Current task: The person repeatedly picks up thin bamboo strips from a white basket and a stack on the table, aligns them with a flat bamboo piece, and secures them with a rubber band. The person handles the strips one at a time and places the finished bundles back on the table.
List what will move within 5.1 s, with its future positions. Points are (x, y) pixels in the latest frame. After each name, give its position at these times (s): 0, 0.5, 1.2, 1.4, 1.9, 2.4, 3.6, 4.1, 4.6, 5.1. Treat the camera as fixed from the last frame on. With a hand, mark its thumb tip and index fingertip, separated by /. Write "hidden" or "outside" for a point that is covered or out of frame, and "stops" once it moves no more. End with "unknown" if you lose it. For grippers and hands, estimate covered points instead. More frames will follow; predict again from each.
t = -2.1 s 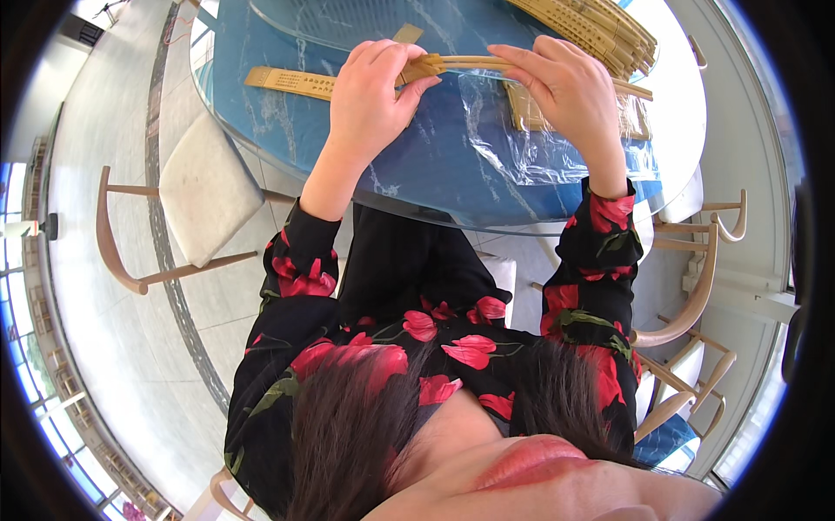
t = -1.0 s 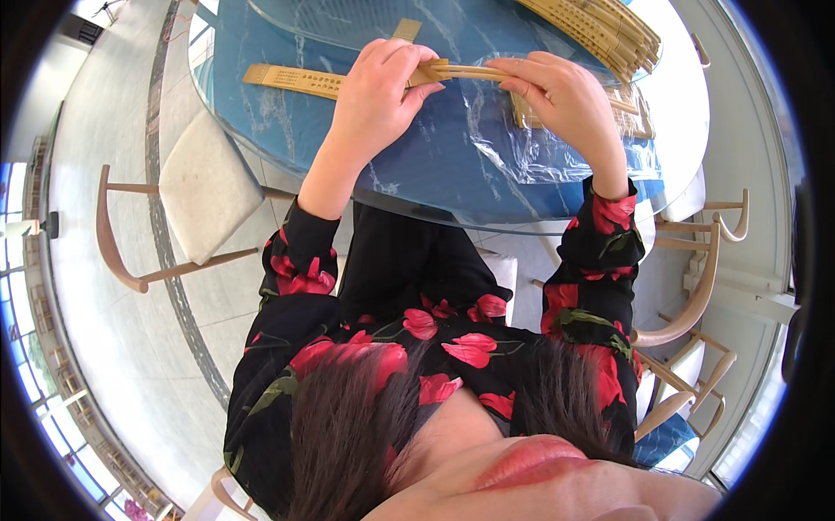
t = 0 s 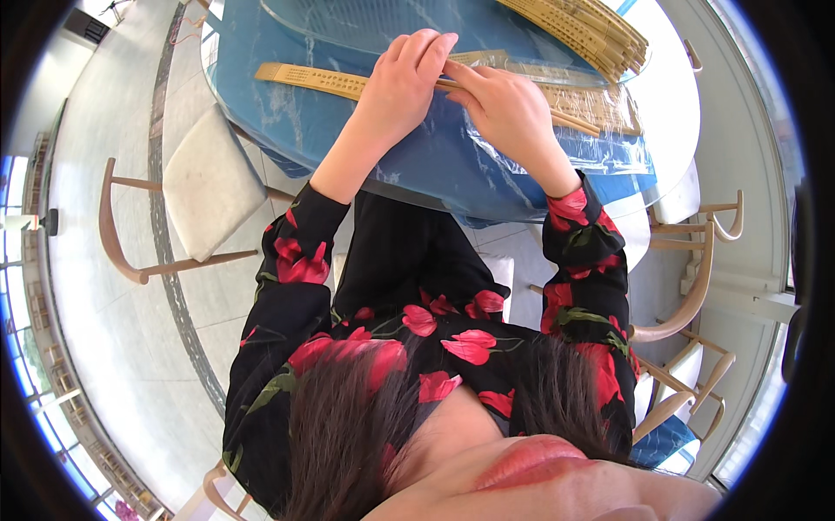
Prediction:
pair of wooden chopsticks: (502, 100) (524, 105) (385, 131) (361, 134) (394, 155) (407, 184) hidden hidden hidden hidden
printed brown paper chopstick sleeve: (459, 61) (393, 45) (307, 29) (266, 22) (337, 36) (357, 48) (361, 67) outside outside hidden
left hand: (432, 73)/(453, 41) (368, 74)/(414, 74) (325, 42)/(369, 24) (281, 34)/(322, 11) (360, 80)/(397, 80) (379, 113)/(409, 129) (403, 128)/(435, 134) (437, 154)/(450, 166) (319, 36)/(332, 36) outside
right hand: (453, 91)/(442, 73) (482, 81)/(459, 46) (403, 129)/(387, 130) (415, 197)/(402, 225) (411, 196)/(402, 217) (409, 198)/(405, 221) (469, 165)/(476, 159) (575, 5)/outside (589, 18)/outside (517, 18)/outside

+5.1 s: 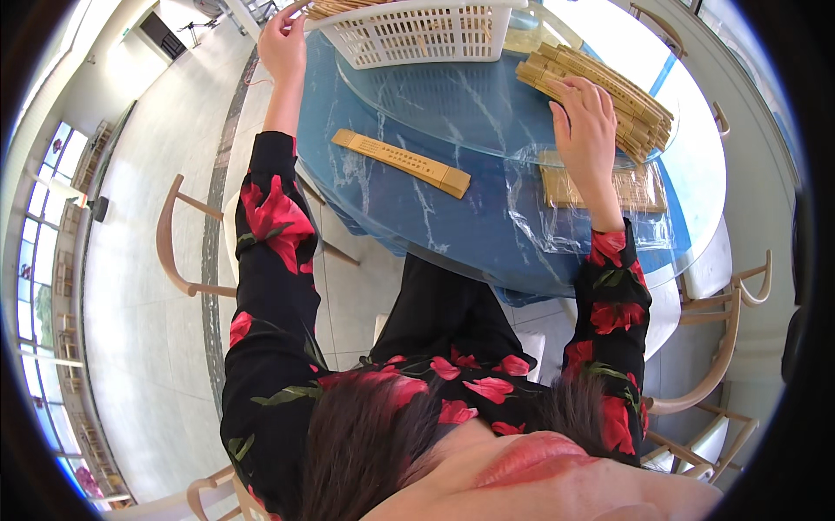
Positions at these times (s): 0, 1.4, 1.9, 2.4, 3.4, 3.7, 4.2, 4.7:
pair of wooden chopsticks: hidden (430, 154) (496, 147) (492, 165) (494, 164) (492, 163) stops
left hand: (299, 16)/(295, 11) (351, 149)/(362, 146) (405, 161)/(405, 149) (429, 175)/(432, 159) (427, 172)/(434, 157) (428, 167)/(436, 153) (427, 159)/(432, 152) (430, 170)/(432, 155)
right hand: (557, 107)/(552, 82) (437, 205)/(446, 124) (490, 154)/(493, 142) (484, 168)/(498, 163) (487, 167)/(500, 167) (490, 170)/(500, 167) (492, 159)/(501, 161) (481, 164)/(500, 167)

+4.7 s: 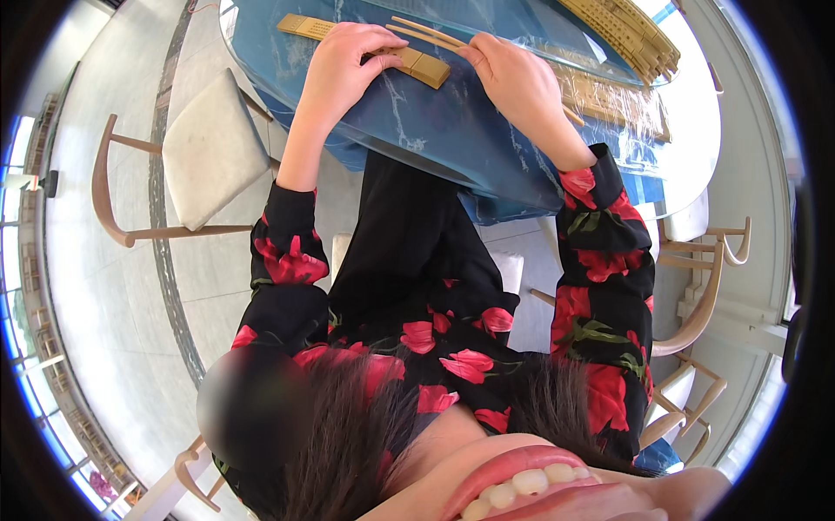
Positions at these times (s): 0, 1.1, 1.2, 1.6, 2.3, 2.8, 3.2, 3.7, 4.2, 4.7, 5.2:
pair of wooden chopsticks: (470, 51) (525, 44) (525, 44) (519, 47) (508, 53) (520, 43) (550, 44) (535, 51) (505, 45) (498, 38) (484, 42)
printed brown paper chopstick sleeve: (363, 42) (416, 28) (417, 30) (407, 25) (406, 37) (396, 38) (374, 20) (385, 29) (365, 21) outside (311, 8)
left hand: (394, 59)/(398, 42) (437, 17)/(440, 16) (438, 19)/(441, 19) (455, 44)/(464, 26) (460, 72)/(469, 41) (450, 60)/(457, 34) (429, 37)/(432, 14) (440, 50)/(444, 25) (461, 42)/(456, 14) outside outside
right hand: (462, 53)/(483, 59) (487, 30)/(486, 37) (486, 32)/(484, 37) (478, 49)/(480, 53) (478, 60)/(481, 63) (486, 40)/(490, 43) (542, 44)/(523, 40) (525, 54)/(537, 54) (496, 48)/(498, 46) (491, 43)/(489, 47) (518, 35)/(509, 26)

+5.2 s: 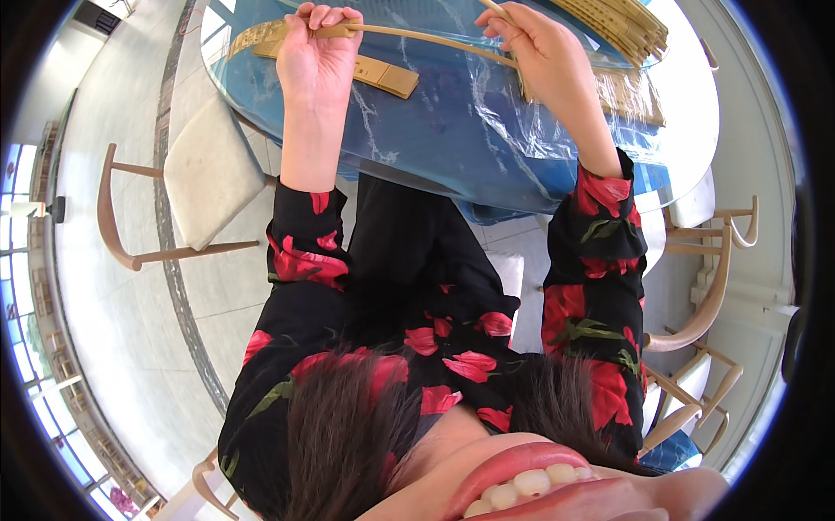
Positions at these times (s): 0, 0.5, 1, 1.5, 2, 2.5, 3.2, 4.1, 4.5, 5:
pair of wooden chopsticks: (457, 43) (461, 47) (455, 29) (453, 56) (448, 70) (397, 20) (426, 74) (431, 82) hidden hidden
printed brown paper chopstick sleeve: (280, 30) (298, 34) (323, 48) (289, 68) (319, 52) (241, 44) (358, 19) (370, 16) outside outside
left hand: (293, 14)/(304, 17) (314, 20)/(324, 21) (341, 34)/(373, 26) (307, 50)/(329, 39) (353, 40)/(386, 37) (253, 21)/(268, 22) outside outside outside (402, 36)/(440, 36)
right hand: (489, 31)/(481, 23) (461, 56)/(460, 46) (463, 46)/(467, 35) (470, 58)/(465, 52) (437, 73)/(449, 52) (485, 26)/(463, 24) (427, 84)/(425, 95) (427, 88)/(428, 79) (428, 86)/(423, 91) (446, 57)/(448, 64)

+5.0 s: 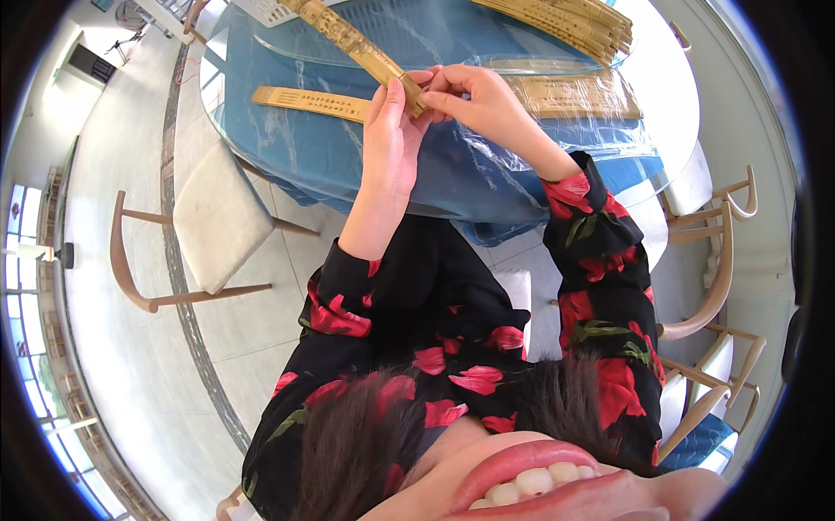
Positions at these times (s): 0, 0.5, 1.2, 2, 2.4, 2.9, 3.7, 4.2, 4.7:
printed brown paper chopstick sleeve: (350, 42) outside outside hidden hidden hidden hidden hidden hidden
pair of wooden chopsticks: hidden hidden hidden hidden hidden hidden (445, 78) (469, 66) (468, 68)
left hand: (384, 75)/(418, 70) (486, 126)/(496, 119) (486, 124)/(490, 120) outside outside outside (368, 76)/(367, 49) (362, 119)/(367, 102) (357, 116)/(368, 99)
right hand: (426, 90)/(430, 95) (498, 11)/outside (528, 2)/outside (467, 49)/(453, 32) (461, 50)/(448, 36) (457, 46)/(446, 25) (424, 82)/(423, 72) (442, 66)/(454, 68) (441, 70)/(450, 69)

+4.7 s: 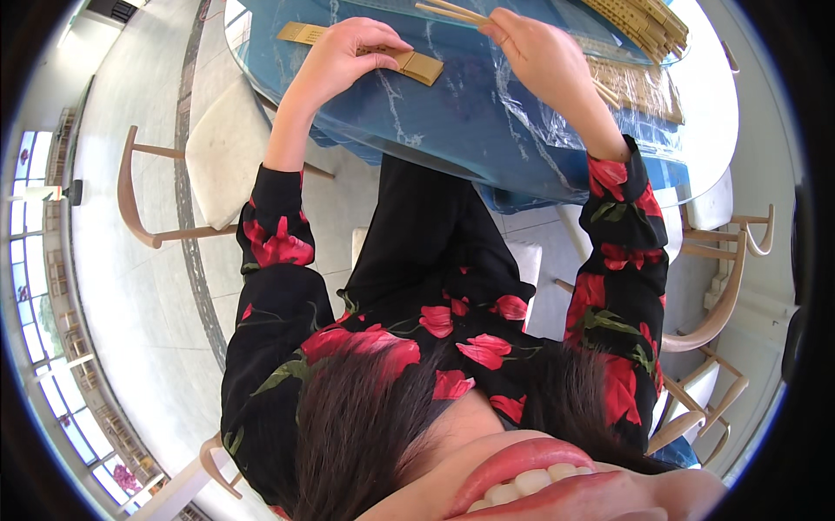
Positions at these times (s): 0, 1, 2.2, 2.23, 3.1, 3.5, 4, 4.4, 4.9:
pair of wooden chopsticks: (515, 33) (541, 22) (529, 35) (529, 35) (529, 37) (573, 22) (536, 32) (543, 47) (499, 82)
printed brown paper chopstick sleeve: (361, 46) (432, 10) (417, 12) (417, 12) (404, 7) (419, 17) (401, 10) (410, 1) (392, 13)
left hand: (390, 63)/(403, 47) (455, 6)/(463, 3) (487, 57)/(485, 28) (488, 57)/(485, 28) (483, 47)/(491, 22) (463, 29)/(465, 1) (482, 53)/(485, 16) (423, 24)/(439, 26) (425, 14)/(467, 12)
right hand: (486, 29)/(496, 30) (503, 16)/(506, 23) (497, 42)/(502, 43) (496, 42)/(501, 43) (493, 35)/(504, 42) (539, 19)/(533, 8) (498, 37)/(493, 40) (493, 33)/(494, 35) (465, 54)/(477, 70)

